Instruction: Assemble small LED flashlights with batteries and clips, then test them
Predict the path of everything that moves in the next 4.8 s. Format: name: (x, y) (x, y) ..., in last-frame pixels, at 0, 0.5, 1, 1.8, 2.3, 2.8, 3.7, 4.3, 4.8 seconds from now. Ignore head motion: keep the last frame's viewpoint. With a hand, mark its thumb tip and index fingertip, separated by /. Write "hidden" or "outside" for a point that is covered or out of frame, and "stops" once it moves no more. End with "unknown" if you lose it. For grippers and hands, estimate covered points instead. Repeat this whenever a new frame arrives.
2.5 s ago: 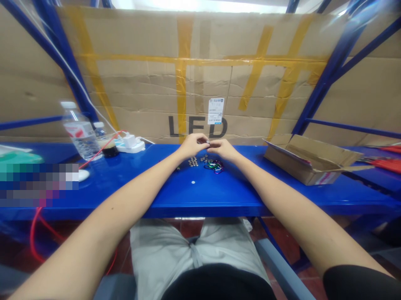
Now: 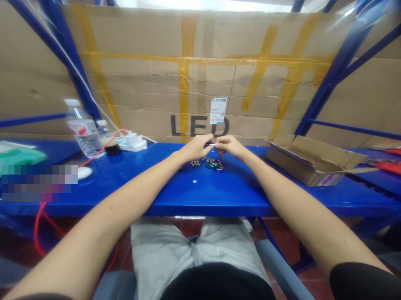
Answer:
flashlight end cap with clip: hidden hidden hidden (207, 156) (208, 158) (208, 160) (210, 145) (206, 142) (205, 143)
left hand: (213, 146)/(212, 147) (211, 144)/(212, 145) (211, 145)/(213, 146) (208, 164)/(204, 162) (205, 167)/(204, 164) (205, 167)/(205, 168) (211, 151)/(209, 150) (211, 147)/(206, 147) (208, 147)/(205, 147)
right hand: (212, 147)/(219, 149) (212, 146)/(219, 149) (215, 147)/(219, 148) (217, 145)/(219, 150) (215, 147)/(215, 150) (215, 146)/(215, 150) (213, 150)/(211, 149) stops

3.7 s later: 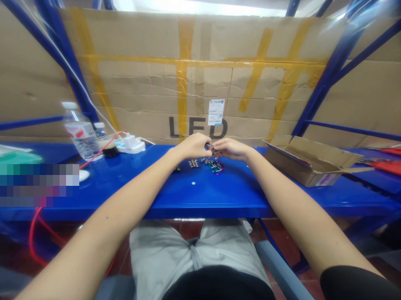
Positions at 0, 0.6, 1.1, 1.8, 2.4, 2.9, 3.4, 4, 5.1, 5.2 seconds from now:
dark mini flashlight body: (212, 148) (211, 148) (210, 148) (212, 144) (212, 143) (210, 144) (213, 140) (211, 145) (199, 151) (200, 150)
flashlight end cap with clip: (208, 147) (205, 144) (203, 145) (209, 143) (209, 142) (205, 142) (206, 138) (205, 139) hidden hidden
left hand: (209, 152)/(207, 152) (209, 149)/(204, 148) (207, 149)/(203, 148) (207, 145)/(209, 146) (206, 145)/(208, 145) (203, 143)/(206, 141) (208, 140)/(207, 137) (209, 144)/(211, 140) (190, 117)/(210, 128) (189, 117)/(210, 126)
right hand: (212, 151)/(209, 151) (211, 148)/(212, 151) (208, 149)/(210, 152) (212, 148)/(212, 151) (214, 147)/(210, 150) (211, 144)/(211, 148) (209, 144)/(208, 144) (210, 143)/(210, 145) (196, 156)/(194, 156) (196, 155)/(194, 156)

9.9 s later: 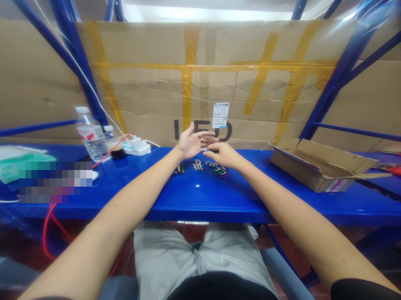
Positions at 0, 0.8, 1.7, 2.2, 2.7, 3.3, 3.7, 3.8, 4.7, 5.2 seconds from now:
dark mini flashlight body: (210, 150) (212, 149) (212, 148) (215, 151) (206, 152) (197, 153) (203, 153) stops
flashlight end cap with clip: hidden hidden hidden (210, 150) (199, 150) (191, 153) stops
green mini flashlight body: (182, 168) (182, 168) (182, 168) (182, 168) (182, 168) (182, 168) (182, 168) (182, 168) (216, 144) (214, 145)
left hand: (193, 120)/(216, 134) (194, 120)/(216, 135) (194, 120)/(216, 135) (214, 151)/(213, 151) (199, 151)/(198, 151) (190, 155)/(189, 154) (186, 161)/(184, 156) (184, 167)/(184, 159) (202, 148)/(207, 146) (194, 160)/(200, 161)
right hand: (204, 153)/(202, 156) (206, 153)/(206, 154) (207, 152)/(207, 153) (212, 156)/(214, 150) (212, 154)/(211, 152) (206, 152)/(203, 152) (219, 149)/(216, 150) (221, 149)/(218, 150) (212, 149)/(215, 151) (210, 150)/(213, 152)

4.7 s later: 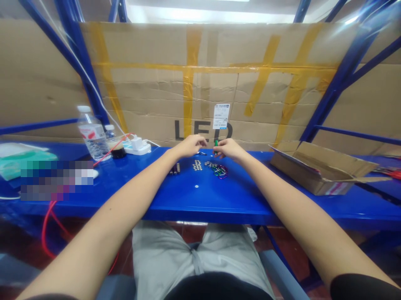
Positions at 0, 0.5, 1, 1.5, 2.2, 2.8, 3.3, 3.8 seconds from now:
silver button battery: hidden hidden hidden hidden (191, 160) (196, 150) (210, 145) hidden
left hand: (201, 149)/(207, 147) (194, 160)/(200, 162) (194, 157)/(200, 159) (190, 158)/(197, 160) (190, 164)/(192, 163) (195, 155)/(197, 153) (211, 149)/(211, 147) (213, 147)/(213, 148)

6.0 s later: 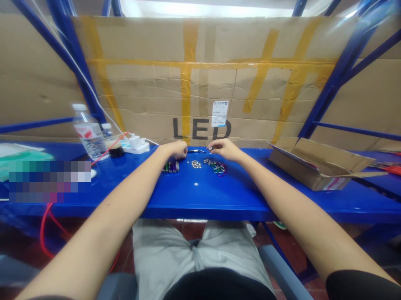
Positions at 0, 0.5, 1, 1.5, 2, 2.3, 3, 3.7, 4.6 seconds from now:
silver button battery: hidden (186, 153) (201, 145) (210, 143) hidden hidden hidden hidden hidden
silver button battery: (189, 163) (189, 163) (189, 163) (189, 163) (189, 163) (189, 163) (188, 161) (203, 141) (206, 139)
left hand: (182, 159)/(183, 160) (183, 156)/(185, 158) (199, 146)/(202, 146) (210, 145)/(213, 147) (210, 146)/(213, 147) (207, 144)/(211, 146) (185, 161)/(187, 161) (198, 149)/(203, 148) (205, 139)/(207, 137)

